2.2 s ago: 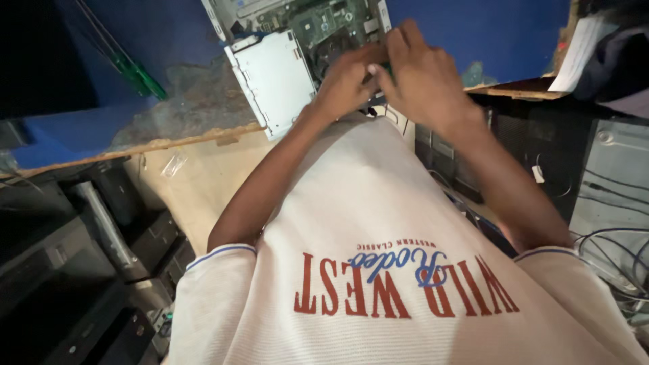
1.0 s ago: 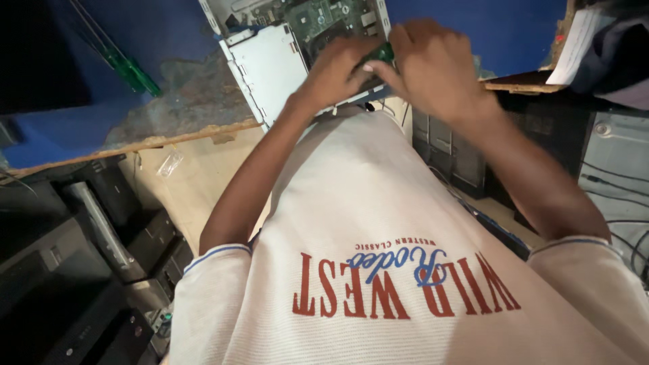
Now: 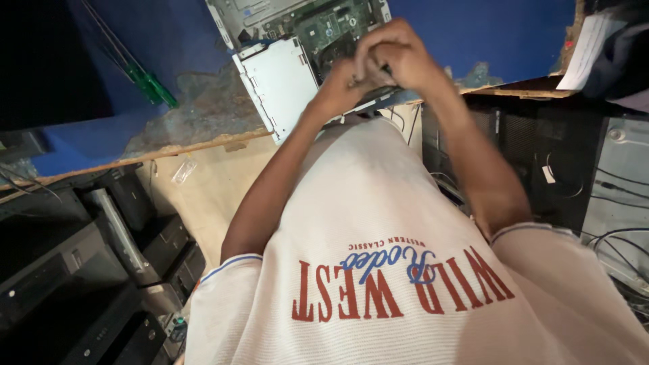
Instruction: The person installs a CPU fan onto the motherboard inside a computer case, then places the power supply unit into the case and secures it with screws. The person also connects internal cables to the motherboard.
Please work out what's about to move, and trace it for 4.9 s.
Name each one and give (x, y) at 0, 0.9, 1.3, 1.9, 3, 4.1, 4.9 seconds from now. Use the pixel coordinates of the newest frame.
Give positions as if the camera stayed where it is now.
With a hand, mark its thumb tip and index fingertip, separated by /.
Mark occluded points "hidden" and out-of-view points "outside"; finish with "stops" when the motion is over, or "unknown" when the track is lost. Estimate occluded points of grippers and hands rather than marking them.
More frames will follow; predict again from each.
green-handled screwdriver: (373, 71) (379, 67) (377, 69) (473, 51) (460, 42) stops
fan cable with white connector: hidden hidden hidden (349, 105) (357, 125) (344, 110) hidden
left hand: (383, 80)/(384, 73) (372, 78)/(378, 66) (379, 79)/(379, 73) (254, 107)/(252, 98) (263, 120)/(254, 107) (346, 123)/(336, 111) (255, 138)/(246, 132)
right hand: (380, 55)/(364, 70) (401, 41)/(394, 39) (383, 52)/(375, 61) (465, 56)/(465, 42) (354, 111)/(351, 105) (351, 109)/(347, 104) (342, 99)/(338, 95)

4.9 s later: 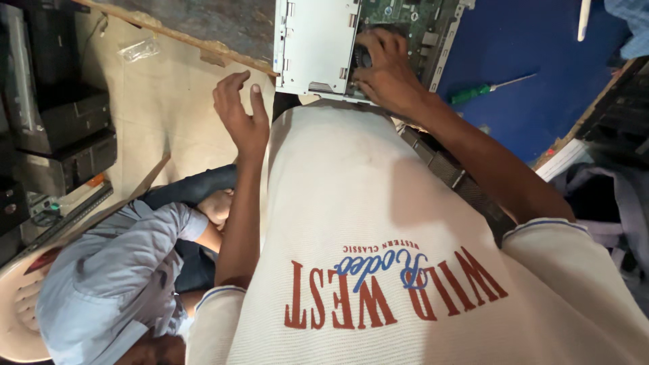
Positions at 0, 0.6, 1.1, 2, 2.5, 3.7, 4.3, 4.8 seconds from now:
left hand: (257, 84)/(248, 73) (269, 79)/(261, 66) (271, 77)/(264, 64) (273, 76)/(271, 67) (273, 80)/(271, 71) (273, 83)/(264, 71) (273, 81)/(259, 61) unknown
right hand: (361, 86)/(359, 80) (358, 86)/(353, 79) (355, 87)/(347, 78) (353, 89)/(348, 74) (353, 92)/(349, 74) (352, 93)/(352, 76) (395, 75)/(401, 55) (421, 64)/(460, 46)

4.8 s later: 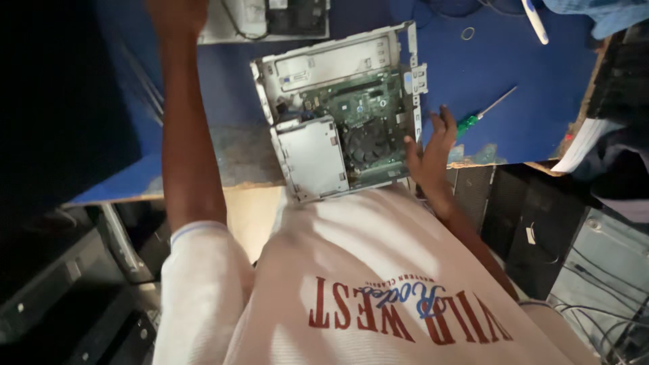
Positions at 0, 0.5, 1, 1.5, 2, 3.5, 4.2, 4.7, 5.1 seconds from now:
black plastic fan shroud: hidden hidden (315, 128) (370, 163) (407, 164) (372, 155) (369, 148) (363, 147) (362, 148)
right hand: (407, 135)/(434, 113) (408, 136)/(429, 112) (399, 140)/(412, 118) (375, 159)/(371, 146) (382, 169)/(377, 163) (399, 168)/(409, 178) (397, 143)/(402, 138) (389, 153)/(395, 150) (390, 154)/(395, 153)

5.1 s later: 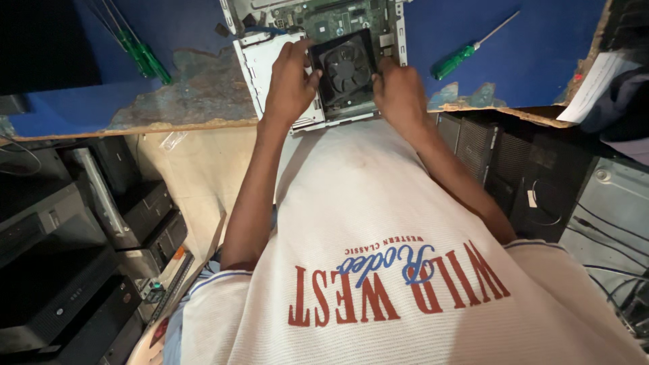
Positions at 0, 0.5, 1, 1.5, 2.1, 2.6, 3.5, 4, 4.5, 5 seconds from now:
black plastic fan shroud: (344, 69) (345, 72) (345, 72) (346, 72) (353, 82) (372, 90) (390, 87) (420, 76) (409, 91) (439, 113)
left hand: (317, 73)/(312, 41) (321, 78)/(312, 49) (316, 80)/(310, 48) (320, 84)/(295, 31) (324, 96)/(299, 39) (309, 79)/(297, 51) (311, 92)/(309, 81) (348, 124)/(348, 99) (373, 139)/(358, 119) (380, 171)/(367, 152)
right hand: (376, 76)/(382, 75) (377, 78)/(382, 74) (373, 79)/(382, 74) (376, 83)/(400, 59) (379, 98)/(404, 58) (386, 93)/(399, 70) (411, 60)/(402, 56) (413, 48)/(424, 38) (405, 60)/(410, 51) (403, 79)/(400, 82)

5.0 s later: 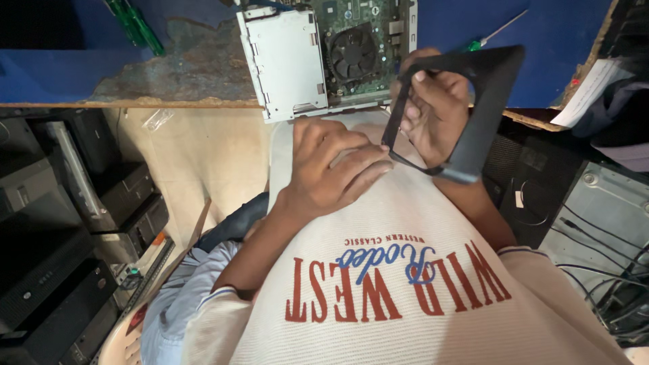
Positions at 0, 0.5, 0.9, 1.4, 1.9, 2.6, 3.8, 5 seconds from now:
black plastic fan shroud: (453, 112) (457, 132) (436, 153) (370, 50) (358, 56) (357, 53) stops
left hand: (390, 169)/(380, 150) (389, 168)/(379, 164) (392, 193)/(388, 187) (325, 84)/(303, 36) (345, 106)/(327, 29) (343, 102)/(327, 22) (347, 102)/(326, 27) (342, 99)/(326, 27)
right hand: (415, 75)/(412, 77) (427, 88)/(422, 78) (414, 118)/(406, 107) (392, 73)/(403, 69) (382, 68)/(390, 61) (384, 69)/(390, 33) (387, 54)/(387, 31) (386, 51)/(389, 37)

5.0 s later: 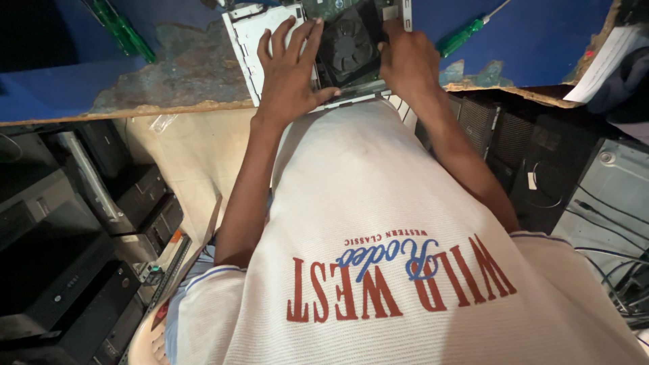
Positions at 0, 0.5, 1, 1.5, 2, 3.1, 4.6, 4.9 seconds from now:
right hand: (384, 45)/(386, 29) (384, 41)/(385, 30) (383, 36)/(386, 26) (381, 50)/(389, 47) (383, 49)/(390, 50) (387, 45)/(390, 44) (384, 51)/(389, 53) (386, 50)/(389, 53)

